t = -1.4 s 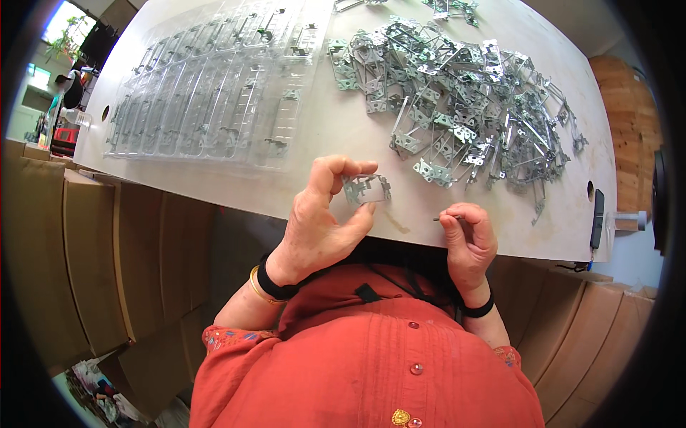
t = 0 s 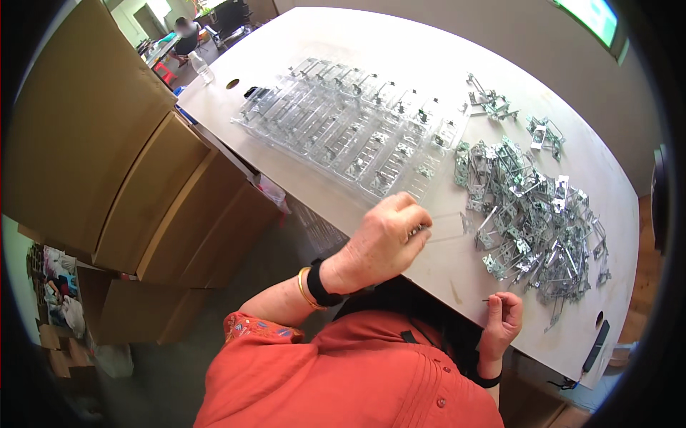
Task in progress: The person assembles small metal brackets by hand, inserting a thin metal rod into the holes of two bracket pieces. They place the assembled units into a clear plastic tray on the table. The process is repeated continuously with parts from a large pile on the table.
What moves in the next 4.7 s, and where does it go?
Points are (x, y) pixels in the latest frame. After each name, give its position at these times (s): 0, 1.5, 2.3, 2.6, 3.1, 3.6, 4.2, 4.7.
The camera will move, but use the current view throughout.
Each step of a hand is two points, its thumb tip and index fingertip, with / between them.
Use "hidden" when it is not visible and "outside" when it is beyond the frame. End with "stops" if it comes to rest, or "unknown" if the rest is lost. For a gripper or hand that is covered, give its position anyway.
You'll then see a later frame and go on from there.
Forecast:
metal bracket with two thin rails: (442, 228) (304, 52) (298, 57) (299, 58) (303, 59) (307, 58) (306, 61) (305, 66)
left hand: (425, 232)/(426, 224) (294, 59)/(292, 60) (289, 65)/(286, 66) (289, 66)/(287, 68) (292, 65)/(290, 66) (294, 66)/(293, 67) (293, 70)/(290, 72) (291, 72)/(287, 74)
right hand: (492, 299)/(496, 296) (485, 302)/(490, 302) (481, 308)/(486, 308) (479, 310)/(485, 310) (481, 307)/(487, 307) stops

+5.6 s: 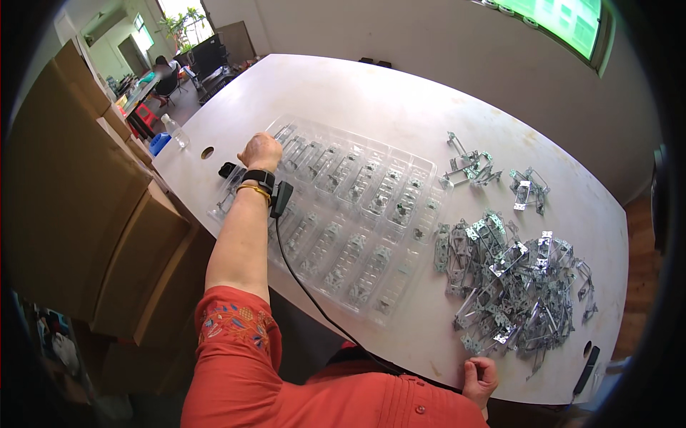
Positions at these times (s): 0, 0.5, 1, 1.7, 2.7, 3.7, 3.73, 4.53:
metal bracket with two thin rails: (482, 343) (482, 343) (482, 343) (487, 340) (456, 354) (433, 340) (433, 339) (428, 332)
thin metal pin tool: hidden hidden (462, 373) (478, 380) (478, 373) (464, 364) (465, 364) (460, 360)
left hand: (272, 144)/(269, 144) (262, 115)/(265, 105) (436, 344)/(454, 330) (462, 353)/(478, 337) (423, 367)/(438, 363) (403, 345)/(418, 347) (403, 345)/(419, 347) (411, 342)/(420, 323)
right hand: (468, 363)/(472, 363) (467, 362)/(472, 359) (457, 377)/(462, 372) (476, 382)/(483, 379) (479, 375)/(484, 371) (462, 366)/(468, 362) (462, 365)/(468, 362) (456, 361)/(461, 357)

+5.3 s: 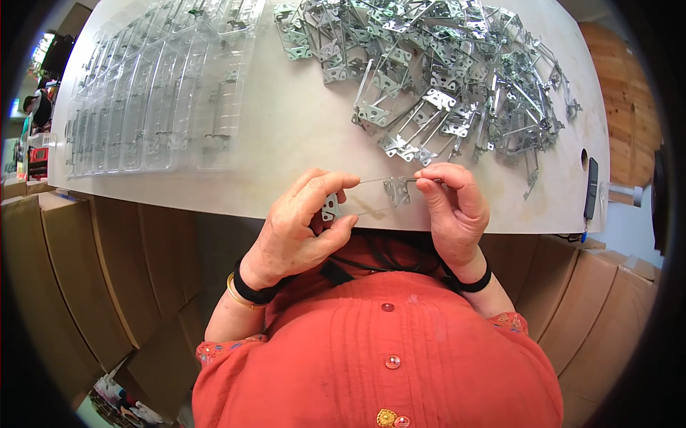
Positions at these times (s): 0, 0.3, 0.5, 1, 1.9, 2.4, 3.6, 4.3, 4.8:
thin metal pin tool: (418, 179) (415, 179) (414, 181) (412, 180) (409, 180) (407, 181) stops
right hand: (418, 183)/(425, 173) (415, 183)/(423, 174) (415, 184)/(423, 174) (414, 184)/(419, 175) (412, 184)/(417, 175) (409, 186)/(417, 177) (407, 190)/(417, 182) stops

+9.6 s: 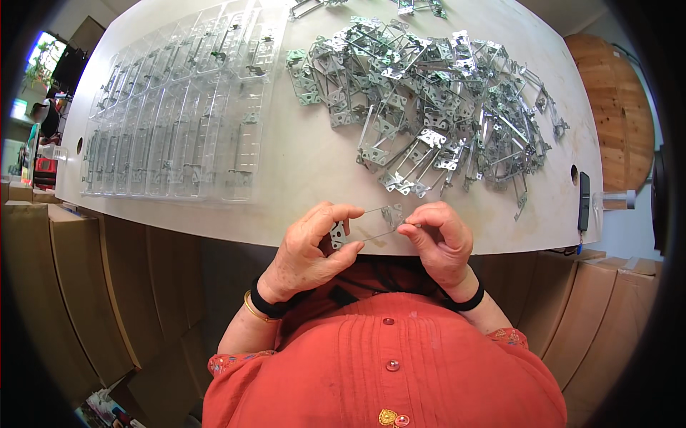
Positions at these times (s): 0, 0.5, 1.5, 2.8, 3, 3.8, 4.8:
metal bracket with two thin rails: (365, 224) (365, 223) (341, 220) (345, 214) (356, 218) (368, 225) (368, 226)
right hand: (398, 230)/(413, 222) (403, 226)/(414, 220) (401, 218)/(410, 213) (403, 219)/(407, 210) (408, 218)/(413, 209) (403, 220)/(410, 212) (403, 220)/(409, 213)

